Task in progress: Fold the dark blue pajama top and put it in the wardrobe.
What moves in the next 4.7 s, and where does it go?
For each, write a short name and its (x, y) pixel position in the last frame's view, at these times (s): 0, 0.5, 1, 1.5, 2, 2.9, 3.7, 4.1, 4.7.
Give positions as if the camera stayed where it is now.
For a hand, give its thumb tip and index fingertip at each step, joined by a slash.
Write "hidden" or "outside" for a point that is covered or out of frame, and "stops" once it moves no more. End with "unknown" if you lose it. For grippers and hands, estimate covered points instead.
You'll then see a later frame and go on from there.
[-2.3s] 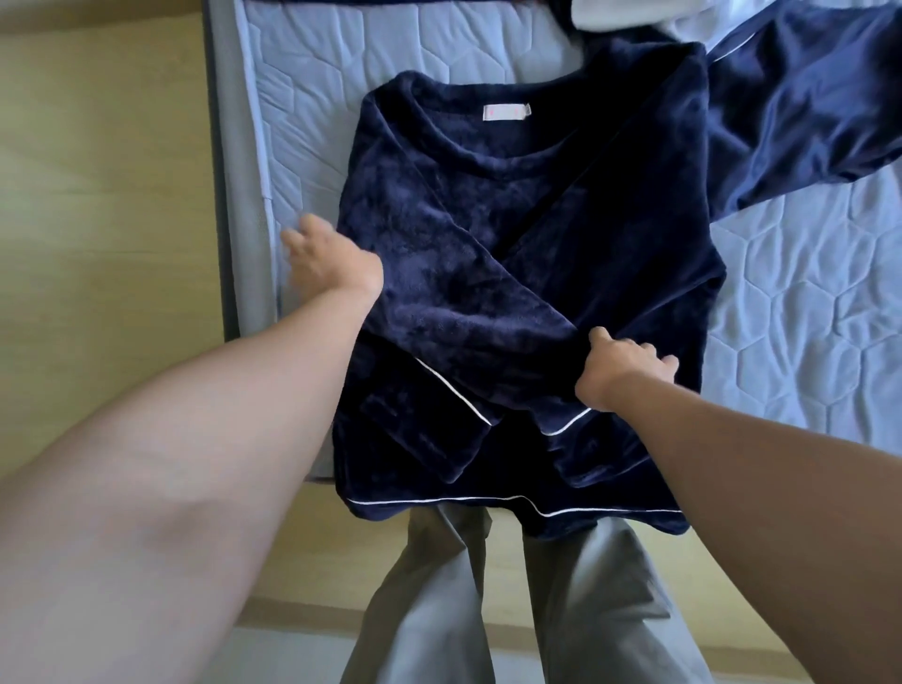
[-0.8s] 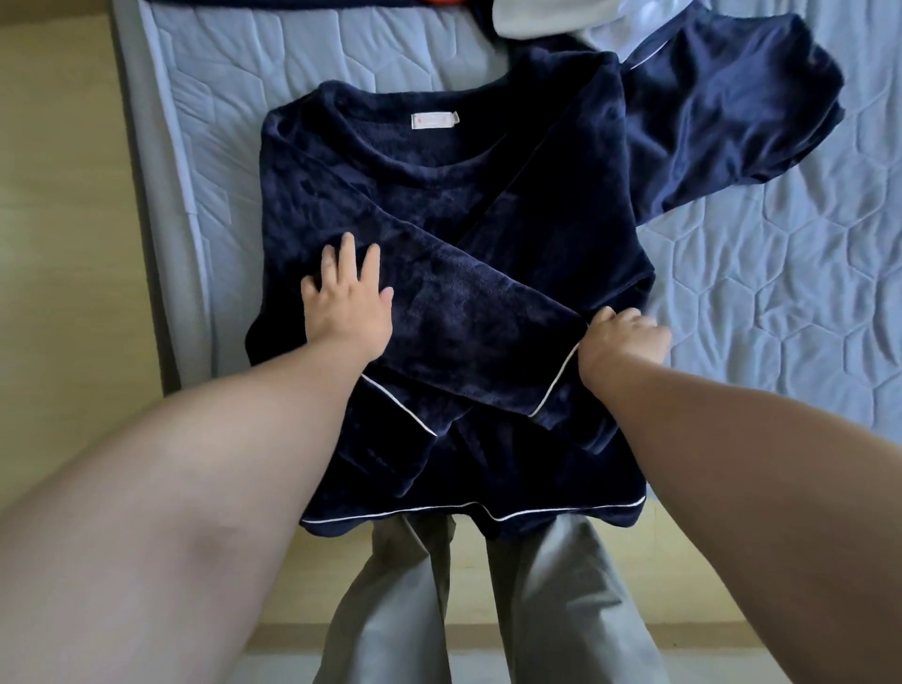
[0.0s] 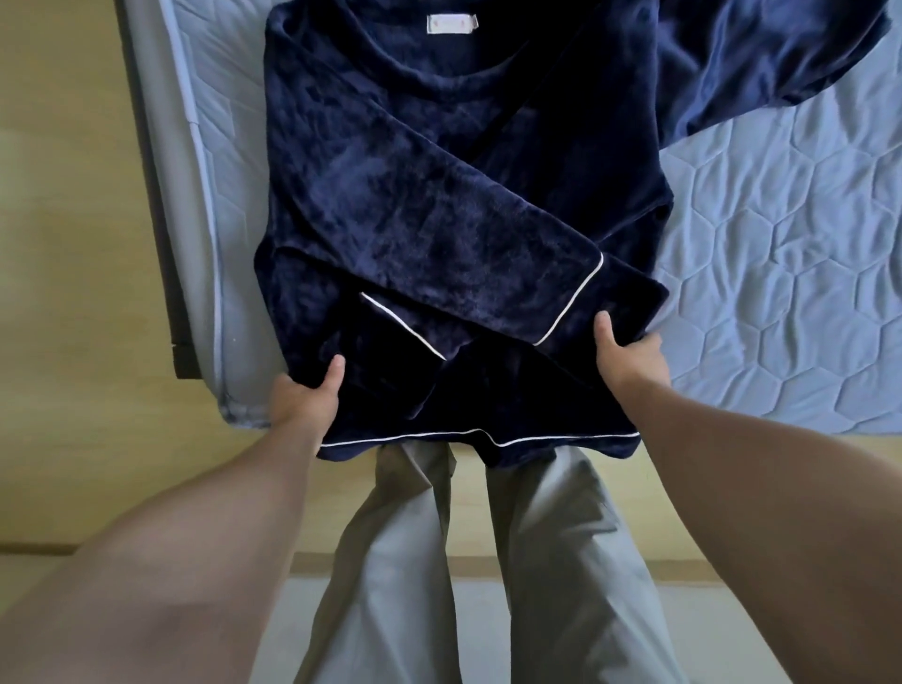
dark blue velvet pajama top: (462, 226) (459, 240) (463, 251) (458, 234) (465, 231) (428, 117) (445, 279) (442, 289) (443, 287)
left hand: (339, 356)/(300, 380) (320, 404)/(289, 418) (306, 459)/(283, 459) (295, 226)/(263, 220) (289, 40)/(283, 69) outside (287, 369)/(299, 346) (306, 396)/(313, 370) (390, 292)/(368, 260)
right hand: (599, 312)/(629, 343) (592, 371)/(614, 396) (616, 422)/(651, 425) (611, 249)/(641, 223) outside/(654, 2) outside (581, 344)/(579, 325) (573, 373)/(576, 345) (510, 291)/(515, 259)

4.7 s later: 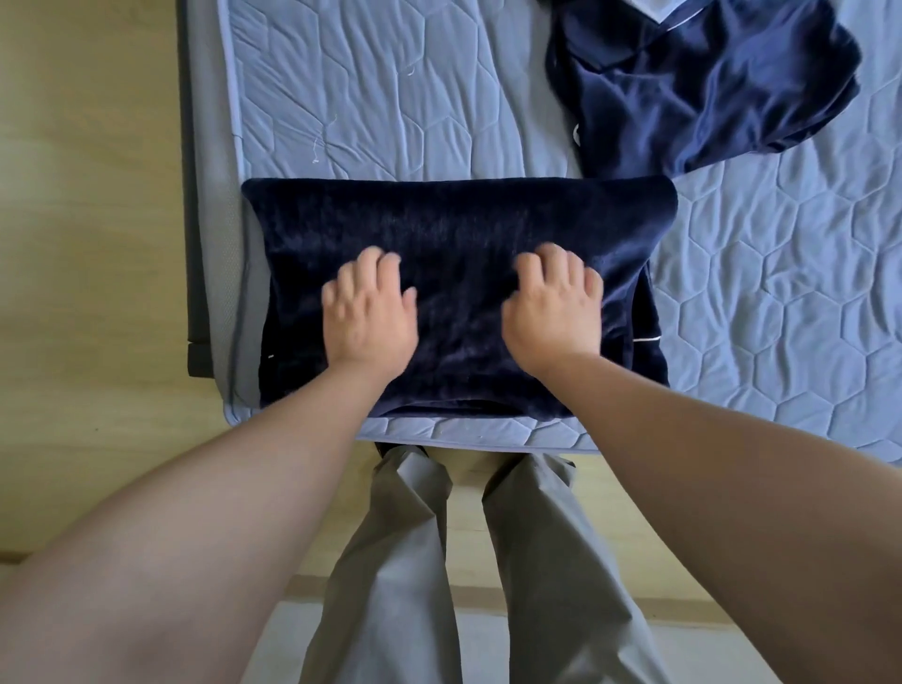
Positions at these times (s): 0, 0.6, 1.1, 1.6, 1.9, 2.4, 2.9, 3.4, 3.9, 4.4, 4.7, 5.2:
dark blue velvet pajama top: (458, 293) (460, 290) (465, 292) (471, 291) (475, 295) (423, 299) (338, 274) (330, 293) (344, 294) (331, 269) (335, 270) outside
left hand: (408, 295)/(389, 265) (439, 241)/(421, 195) (364, 225)/(321, 193) (492, 251)/(466, 208) (489, 256)/(466, 213) (430, 254)/(428, 240) (241, 301)/(301, 328) (287, 359)/(288, 346) (291, 351)/(283, 334) (294, 350)/(283, 353) (280, 347)/(304, 353) outside
right hand: (520, 300)/(526, 272) (480, 240)/(500, 194) (563, 215)/(603, 184) (612, 245)/(612, 277) (603, 250)/(620, 267) (437, 239)/(483, 232) (245, 257)/(272, 235) (283, 241)/(282, 201) (274, 258)/(286, 212) (379, 236)/(448, 230) (386, 317)/(399, 348) unknown

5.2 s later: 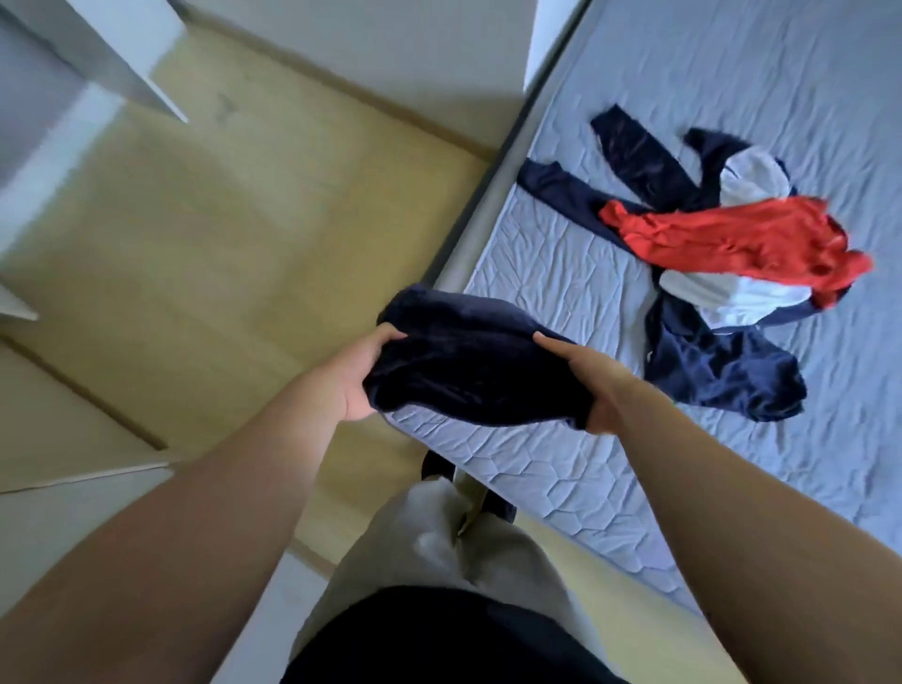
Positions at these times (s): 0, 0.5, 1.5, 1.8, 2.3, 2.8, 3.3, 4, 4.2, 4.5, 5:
dark blue velvet pajama top: (479, 360) outside hidden hidden hidden hidden outside outside outside outside outside
left hand: (413, 339)/(421, 353) outside unknown
right hand: (527, 335)/(534, 367) (129, 186)/(186, 224) unknown

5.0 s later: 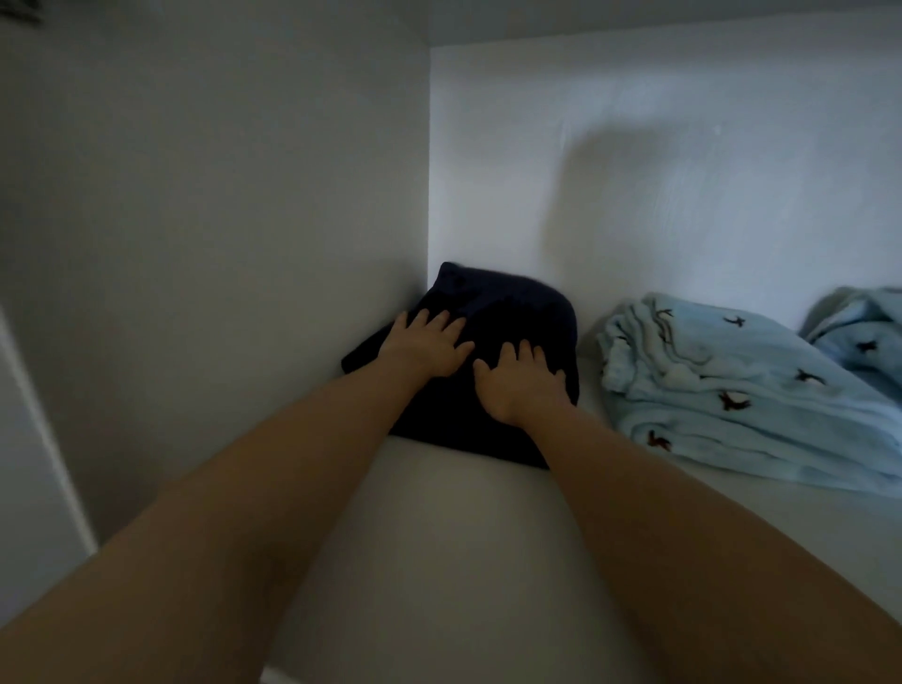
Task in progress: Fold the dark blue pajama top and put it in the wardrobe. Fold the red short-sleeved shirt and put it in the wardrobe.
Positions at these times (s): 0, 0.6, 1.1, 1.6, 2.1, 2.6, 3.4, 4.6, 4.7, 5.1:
left hand: (466, 342)/(456, 316) (580, 401)/(556, 413) outside unknown
right hand: (478, 359)/(509, 341) (691, 413)/(673, 429) unknown

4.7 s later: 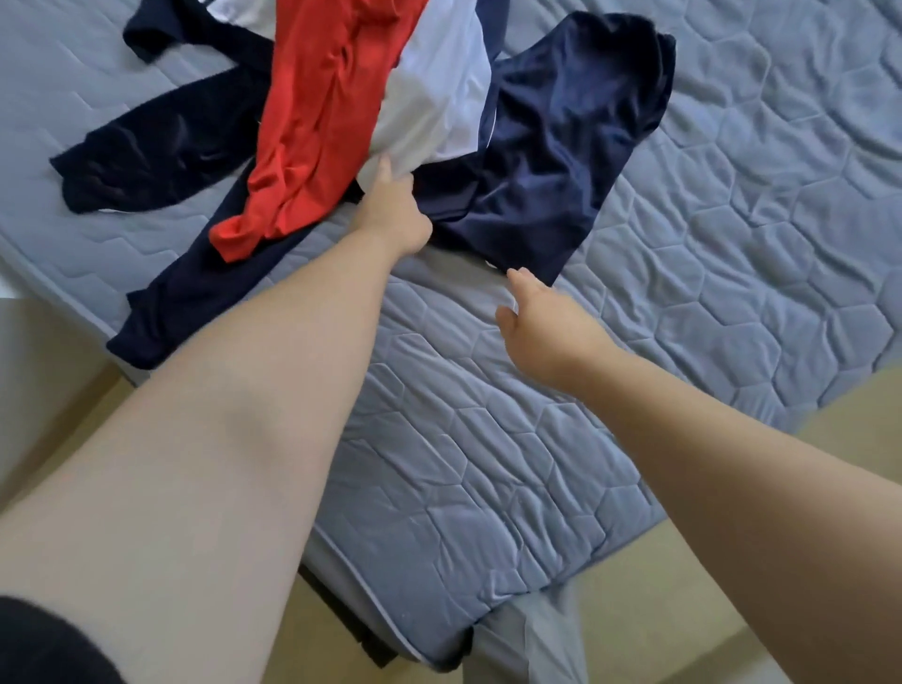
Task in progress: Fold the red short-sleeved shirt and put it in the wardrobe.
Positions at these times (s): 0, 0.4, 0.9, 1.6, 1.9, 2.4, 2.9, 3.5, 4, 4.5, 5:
red short-sleeved shirt: (324, 99) (324, 99) (400, 229) (413, 225) (448, 317) outside hidden hidden hidden hidden hidden
white and navy garment: (430, 96) (409, 118) (476, 375) (447, 341) stops
left hand: (410, 221)/(409, 187) (348, 197)/(355, 181) (425, 433)/(425, 438) (373, 418)/(389, 399) (93, 455)/(152, 378) unknown
right hand: (506, 303)/(514, 266) (529, 349)/(540, 315) (515, 461)/(523, 453) (571, 547)/(566, 513) outside/(644, 675) unknown

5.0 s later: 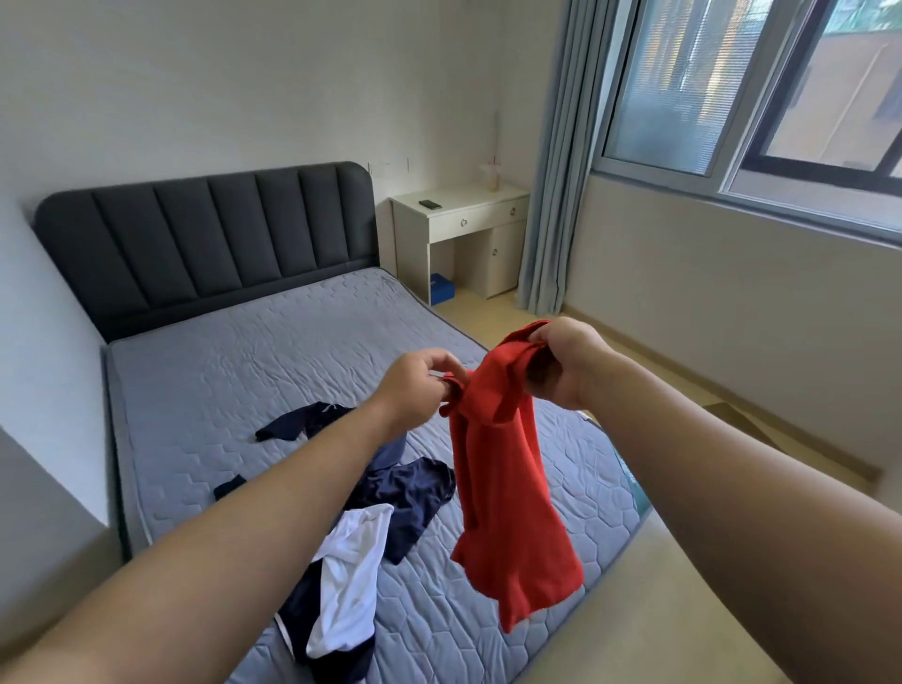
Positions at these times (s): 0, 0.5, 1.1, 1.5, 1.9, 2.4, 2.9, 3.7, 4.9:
red short-sleeved shirt: (507, 479) (460, 494) (471, 491) (469, 440) (498, 426) (489, 368) (482, 347) (489, 483) (506, 520)
left hand: (450, 393)/(463, 384) (459, 390)/(489, 396) (420, 371)/(434, 374) (394, 372)/(416, 363) (412, 380)/(417, 381) (388, 358)/(388, 352) (411, 372)/(418, 361) (479, 579)/(481, 580) (524, 653)/(519, 646)
right hand: (533, 347)/(517, 344) (539, 419)/(559, 397) (518, 425)/(513, 413) (545, 420)/(558, 423) (568, 372)/(553, 374) (524, 300)/(524, 312) (539, 327)/(526, 326) (565, 507)/(561, 512) (613, 551)/(608, 550)

